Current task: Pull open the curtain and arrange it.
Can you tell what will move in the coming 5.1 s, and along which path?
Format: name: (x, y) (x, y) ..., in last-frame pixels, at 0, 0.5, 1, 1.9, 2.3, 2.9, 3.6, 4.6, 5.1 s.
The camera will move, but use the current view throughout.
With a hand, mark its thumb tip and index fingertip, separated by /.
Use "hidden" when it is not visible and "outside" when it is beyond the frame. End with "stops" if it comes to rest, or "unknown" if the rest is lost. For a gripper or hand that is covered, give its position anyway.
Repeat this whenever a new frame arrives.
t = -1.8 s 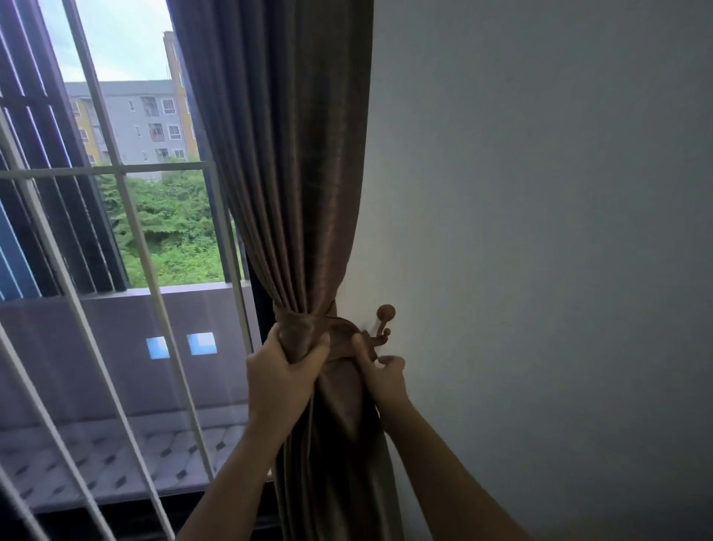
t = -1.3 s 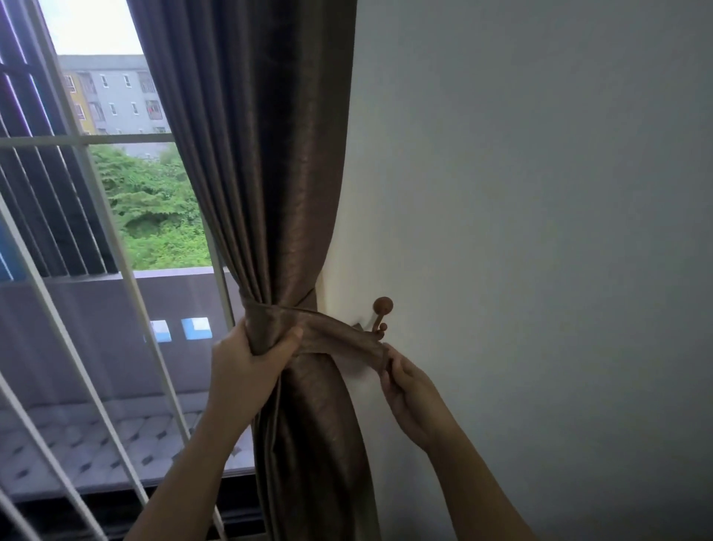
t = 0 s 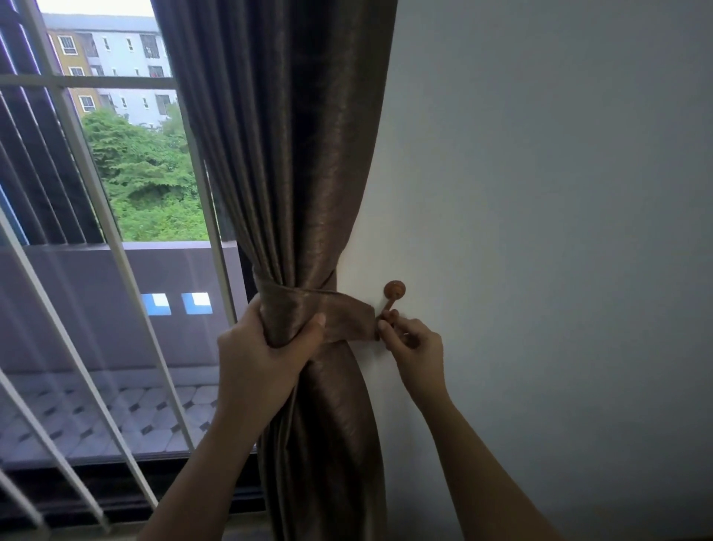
brown pleated curtain: (293, 234) (296, 227) (301, 228) (349, 231) (352, 228) (344, 227) (382, 244) (343, 240) (345, 224)
brown fabric tieback: (312, 312) (311, 295) (274, 310) (288, 458) (283, 536) outside outside (341, 381) (356, 347)
left hand: (319, 314)/(297, 298) (328, 303)/(302, 294) (350, 322)/(282, 260) (318, 308)/(318, 297) (305, 289)/(310, 280) (347, 402)/(329, 375) (373, 411)/(363, 418) (319, 323)/(324, 306) (271, 303)/(283, 290)
right hand: (382, 326)/(380, 316) (382, 332)/(380, 325) (399, 339)/(404, 306) (379, 325)/(393, 312) (382, 316)/(388, 305) (372, 404)/(378, 382) (409, 420)/(410, 366) (367, 311)/(370, 291) (397, 292)/(402, 289)

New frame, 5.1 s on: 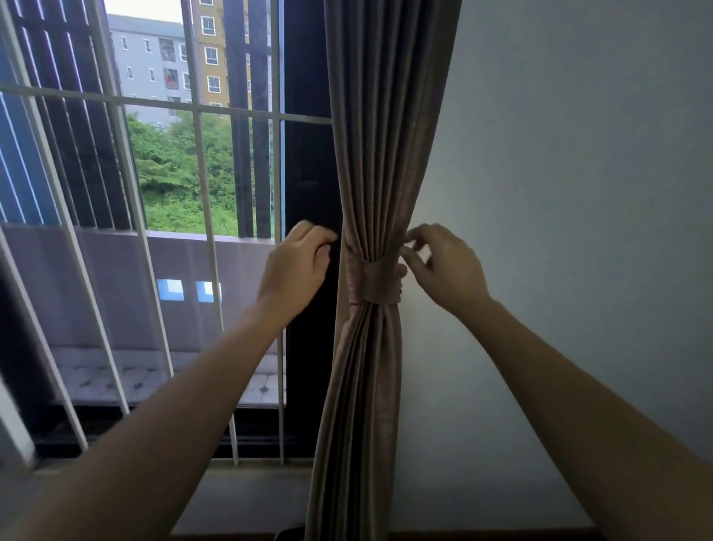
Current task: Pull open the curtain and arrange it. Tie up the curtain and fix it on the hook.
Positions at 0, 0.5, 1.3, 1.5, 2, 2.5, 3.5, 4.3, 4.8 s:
brown pleated curtain: (377, 212) (375, 216) (382, 226) (387, 224) (391, 232) (391, 232) hidden hidden hidden
left hand: (328, 255)/(335, 249) (357, 327)/(348, 338) (373, 336)/(365, 346) (370, 348)/(364, 356) (251, 275)/(246, 262) outside outside outside outside
right hand: (406, 256)/(408, 256) (365, 337)/(370, 337) (387, 361)/(396, 366) (382, 366)/(384, 356) (273, 294)/(276, 278) outside/(6, 197) outside outside outside

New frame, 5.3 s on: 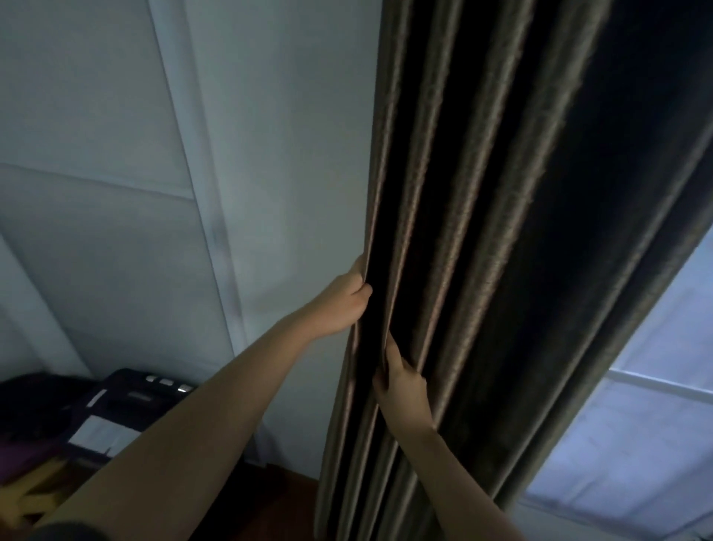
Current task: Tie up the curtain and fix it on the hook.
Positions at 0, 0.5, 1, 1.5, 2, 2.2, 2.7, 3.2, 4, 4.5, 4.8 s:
brown pleated curtain: (490, 257) (480, 274) (474, 284) (451, 278) (460, 287) (464, 287) (469, 292) (460, 286) (481, 292) (475, 293) (477, 285)
left hand: (370, 283)/(382, 253) (386, 302)/(399, 295) (366, 302)/(366, 313) (345, 289)/(355, 294) (370, 301)/(381, 299) (380, 308)/(380, 313) (400, 321)/(391, 324) (367, 305)/(366, 316) (440, 325)/(427, 330) (408, 316)/(416, 333) (420, 318)/(417, 337)
right hand: (380, 369)/(389, 320) (372, 380)/(375, 334) (346, 391)/(360, 353) (393, 316)/(418, 269) (371, 386)/(381, 339) (370, 389)/(369, 338) (358, 400)/(362, 351) (448, 302)/(485, 250) (395, 401)/(392, 349) (521, 293)/(570, 250) (442, 371)/(445, 317)

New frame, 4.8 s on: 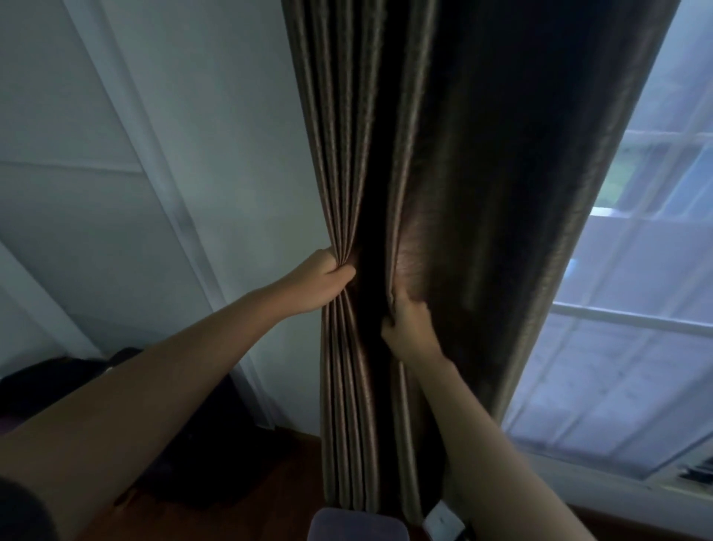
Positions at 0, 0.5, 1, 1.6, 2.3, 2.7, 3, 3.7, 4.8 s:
brown pleated curtain: (435, 234) (443, 224) (434, 206) (402, 218) (391, 224) (397, 221) (389, 227) (395, 222) (358, 209)
left hand: (353, 266)/(351, 285) (394, 274)/(388, 276) (363, 263)/(368, 251) (368, 268)/(367, 280) (386, 266)/(389, 274) (407, 272)/(387, 280) (379, 290)/(389, 285) (368, 281)/(378, 262) (391, 266)/(353, 246)
right hand: (391, 320)/(392, 267) (365, 350)/(368, 298) (427, 253)/(469, 202) (436, 315)/(434, 258) (383, 355)/(379, 297) (361, 348)/(363, 297) (401, 273)/(398, 258) (441, 252)/(415, 238) (347, 307)/(336, 310)

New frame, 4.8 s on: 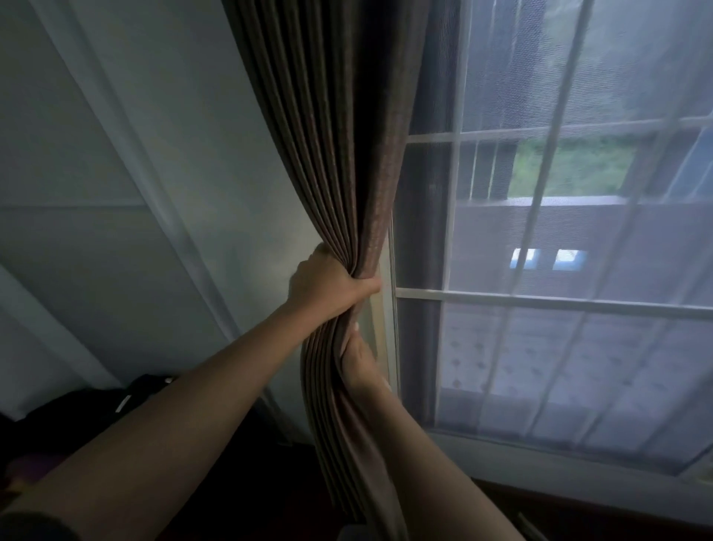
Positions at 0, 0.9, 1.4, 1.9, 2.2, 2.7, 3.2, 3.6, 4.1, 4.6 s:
brown pleated curtain: (351, 223) (244, 222) (296, 232) (365, 207) (382, 203) (390, 209) (401, 208) (404, 208) (408, 214) (405, 233)
brown fabric tieback: hidden (330, 349) (371, 331) (466, 308) (447, 322) (388, 332) (362, 316) (364, 308) (352, 297) (357, 317)
left hand: (386, 276)/(348, 260) (263, 255)/(260, 249) (321, 267)/(309, 277) (374, 248)/(364, 252) (395, 238)/(365, 236) (406, 249)/(402, 250) (416, 248)/(409, 250) (416, 248)/(405, 252) (418, 253)/(405, 253) (370, 324)/(371, 314)
right hand: (348, 320)/(339, 323) (326, 319)/(342, 307) (361, 309)/(359, 321) (427, 292)/(428, 294) (419, 286)/(416, 283) (380, 330)/(382, 301) (393, 313)/(398, 296) (391, 304)/(400, 296) (374, 300)/(398, 292) (390, 325)/(405, 297)

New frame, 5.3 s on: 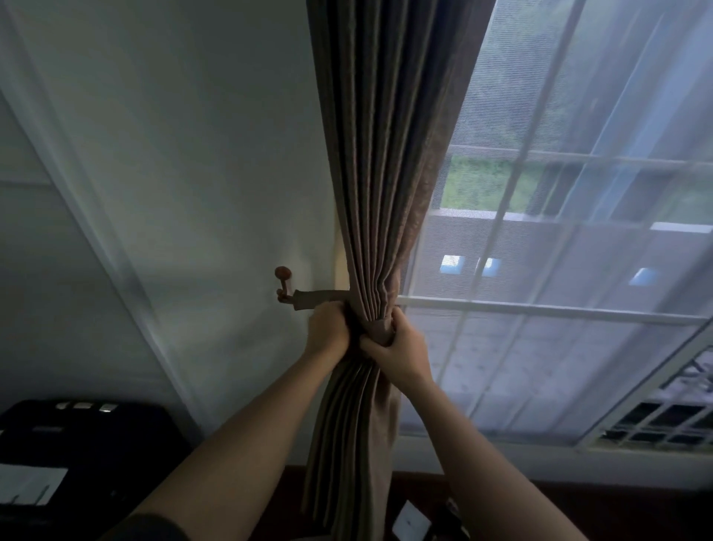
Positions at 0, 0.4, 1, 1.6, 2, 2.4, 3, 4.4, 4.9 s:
brown pleated curtain: (379, 240) (377, 245) (377, 254) (381, 253) (369, 253) (372, 251) (375, 246) (389, 246) (369, 246)
brown fabric tieback: (375, 329) (380, 331) (373, 342) (380, 337) (371, 334) (369, 329) (374, 326) (364, 336) (346, 322)
left hand: (344, 309)/(348, 309) (356, 320)/(360, 326) (321, 326)/(318, 326) (355, 316)/(368, 316) (384, 344)/(376, 365) (391, 343)/(385, 368) (400, 348)/(383, 343) (291, 351)/(290, 351) (279, 292)/(280, 293)
right hand: (363, 340)/(373, 319) (364, 343)/(373, 316) (382, 342)/(369, 321) (395, 312)/(388, 310) (386, 315)/(380, 321) (379, 319)/(373, 314) (356, 286)/(379, 265) (373, 288)/(382, 273) (354, 288)/(370, 265)

